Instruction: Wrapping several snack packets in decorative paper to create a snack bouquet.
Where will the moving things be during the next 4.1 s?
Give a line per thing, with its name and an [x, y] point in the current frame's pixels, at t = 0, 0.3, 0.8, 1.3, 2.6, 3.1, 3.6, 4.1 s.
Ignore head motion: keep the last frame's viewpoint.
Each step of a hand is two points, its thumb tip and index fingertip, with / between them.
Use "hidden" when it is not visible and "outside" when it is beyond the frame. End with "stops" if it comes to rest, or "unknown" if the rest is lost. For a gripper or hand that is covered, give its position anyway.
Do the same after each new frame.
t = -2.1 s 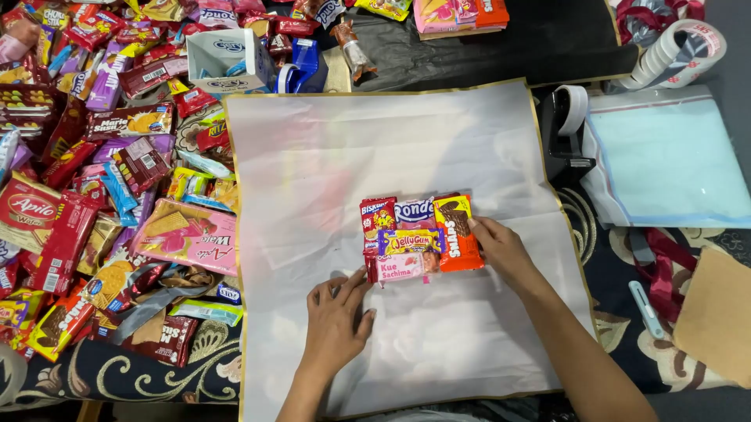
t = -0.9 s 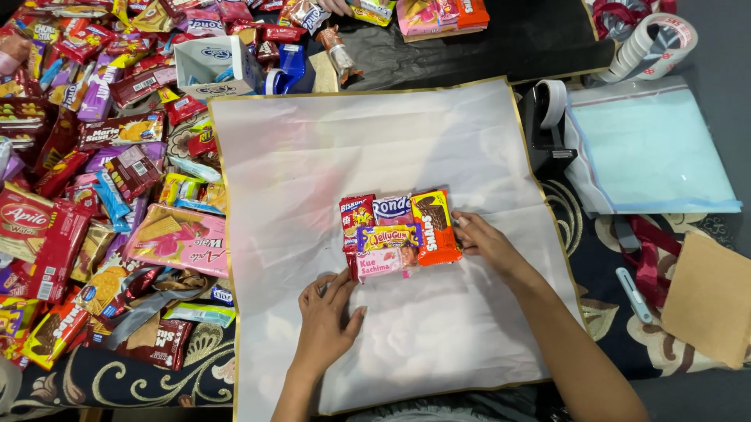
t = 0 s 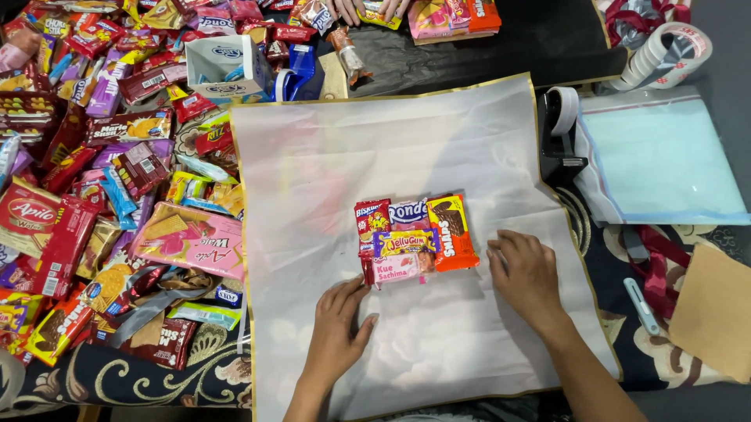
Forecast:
white gold-edged wrapping paper: [411, 246] [412, 245] [412, 245] [412, 245] [404, 215] stops
left hand: [375, 316]/[369, 287] [369, 300]/[356, 268] [375, 291]/[361, 263] [368, 300]/[356, 266] [268, 320]/[256, 323] [346, 358]/[350, 321] [401, 365]/[401, 318] [390, 351]/[389, 307]
right hand: [492, 255]/[491, 245] [483, 250]/[470, 237] [485, 253]/[465, 248] [486, 260]/[469, 245] [570, 273]/[579, 284] [568, 281]/[557, 272] [455, 330]/[447, 301] [452, 339]/[448, 289]

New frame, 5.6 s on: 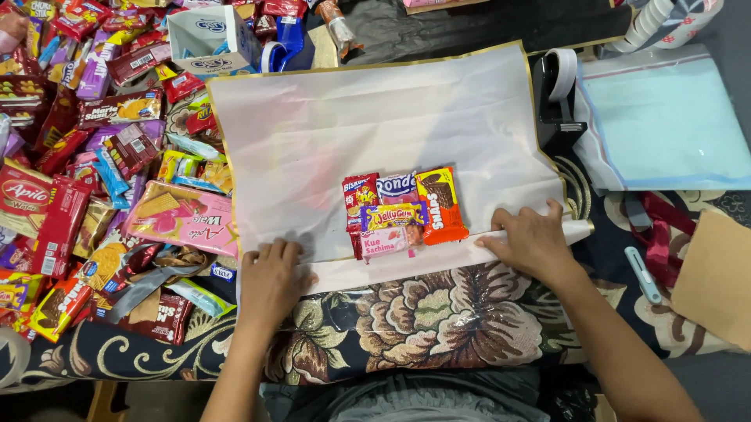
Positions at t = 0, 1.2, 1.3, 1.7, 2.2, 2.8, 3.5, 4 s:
left hand: [309, 279]/[300, 256] [388, 262]/[389, 248] [386, 261]/[388, 249] [382, 258]/[388, 249] [383, 249]/[385, 243] stops
right hand: [480, 240]/[498, 232] [452, 245]/[465, 242] [453, 249]/[468, 239] [436, 245]/[436, 238] [435, 240]/[438, 239] [437, 244]/[441, 241] [434, 246]/[436, 236] [455, 238]/[458, 221]

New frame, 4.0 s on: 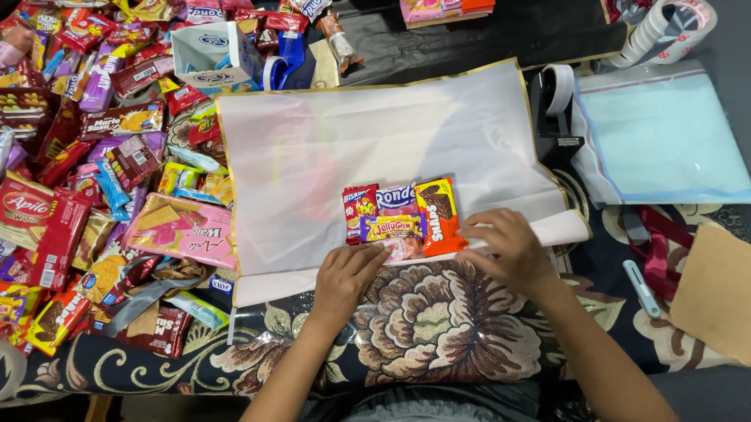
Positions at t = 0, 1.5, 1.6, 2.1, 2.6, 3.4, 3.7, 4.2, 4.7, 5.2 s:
bundle of snack packets: [402, 219] [402, 219] [402, 219] [402, 219] [402, 219] [402, 219] [402, 219] [405, 226] [406, 245] [408, 269]
white gold-edged wrapping paper: [391, 181] [391, 182] [390, 180] [389, 181] [388, 181] [388, 182] [390, 183] [394, 181] [397, 195] [400, 219]
left hand: [386, 266]/[387, 252] [385, 265]/[389, 251] [385, 264]/[389, 250] [383, 264]/[387, 252] [384, 263]/[381, 257] [363, 241]/[360, 247] [346, 168]/[354, 167] [363, 186]/[363, 202] [373, 199]/[364, 218] [342, 184]/[348, 171]
right hand: [456, 251]/[459, 234] [444, 268]/[446, 257] [402, 288]/[404, 282] [398, 260]/[393, 259] [396, 259]/[395, 244] [392, 273]/[382, 254] [398, 190]/[395, 176] [389, 185]/[397, 193] [393, 204]/[403, 213] [441, 156]/[439, 145]

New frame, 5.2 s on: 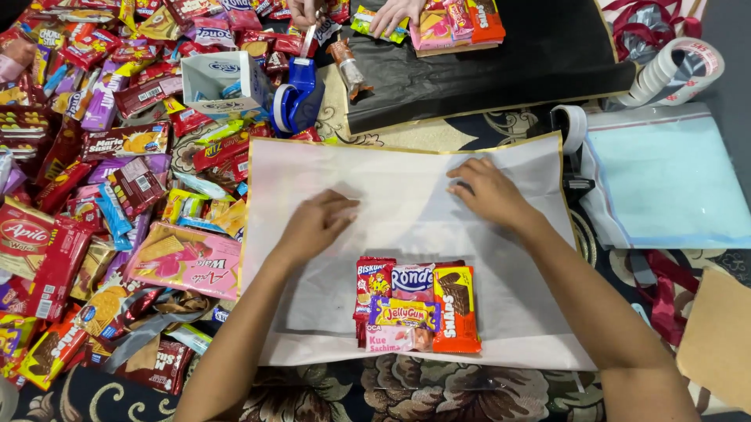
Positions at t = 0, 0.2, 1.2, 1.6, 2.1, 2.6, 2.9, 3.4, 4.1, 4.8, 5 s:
white gold-edged wrapping paper: [411, 256] [410, 252] [412, 283] [417, 283] [417, 285] [417, 287] [417, 287] [417, 286] [417, 296] [417, 300] [419, 306]
left hand: [352, 219]/[359, 204] [296, 197]/[270, 158] [205, 180]/[215, 158] [372, 253]/[376, 246] [352, 261]/[347, 261] [349, 271]/[348, 268] [350, 269]/[351, 265] [361, 254]/[355, 248] [353, 238]/[351, 246] [359, 255]/[361, 234] [356, 263]/[365, 231]
right hand: [452, 191]/[450, 179] [467, 178]/[470, 144] [504, 246]/[492, 241] [497, 254]/[488, 246] [502, 251]/[504, 242] [486, 263]/[484, 256] [476, 248]/[482, 242] [480, 238]/[479, 199] [492, 256]/[474, 256] [471, 256]/[469, 231] [476, 261]/[480, 252]

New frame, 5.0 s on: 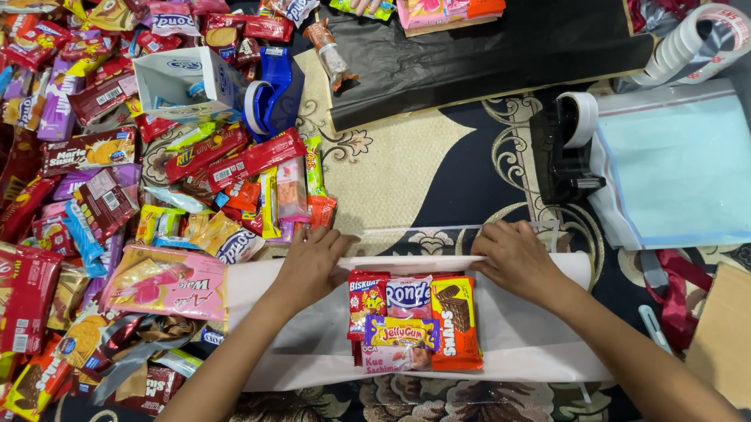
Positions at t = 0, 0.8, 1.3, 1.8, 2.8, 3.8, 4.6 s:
left hand: [346, 276]/[354, 242] [343, 287]/[354, 272] [342, 268]/[347, 247] [342, 270]/[347, 268] [334, 294]/[349, 276] [349, 265]/[351, 246] [344, 280]/[343, 279]
right hand: [473, 266]/[478, 258] [453, 288]/[454, 279] [467, 260]/[456, 248] [474, 270]/[460, 266] [489, 283]/[470, 273] [464, 254]/[463, 245] [463, 287]/[462, 276]

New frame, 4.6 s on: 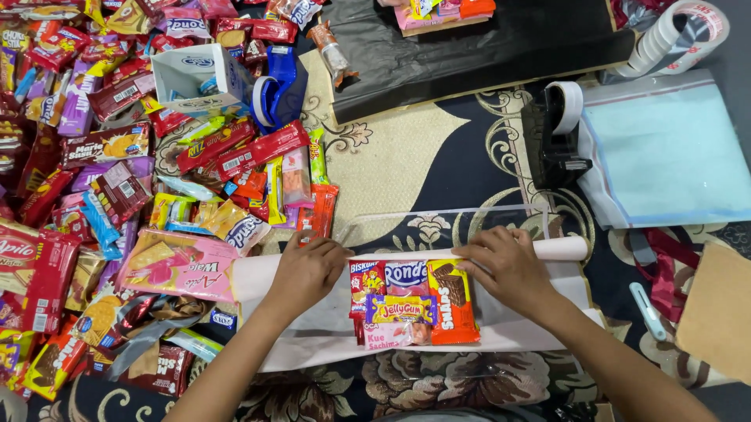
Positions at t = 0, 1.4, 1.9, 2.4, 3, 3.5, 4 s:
bundle of snack packets: [412, 304] [412, 305] [407, 296] [398, 292] [402, 296] stops
white gold-edged wrapping paper: [412, 304] [412, 304] [407, 299] [401, 295] [406, 296] [408, 298] [403, 289]
left hand: [347, 260]/[346, 260] [385, 266]/[389, 263] [378, 262]/[386, 256] [417, 231]/[439, 226] [410, 207]/[434, 214] [383, 254]/[389, 242] [329, 257]/[338, 242]
right hand: [460, 265]/[459, 256] [454, 282]/[453, 264] [460, 318]/[425, 301] [443, 323]/[418, 279] [429, 348]/[398, 276] [429, 343]/[404, 261] [463, 238]/[451, 218]

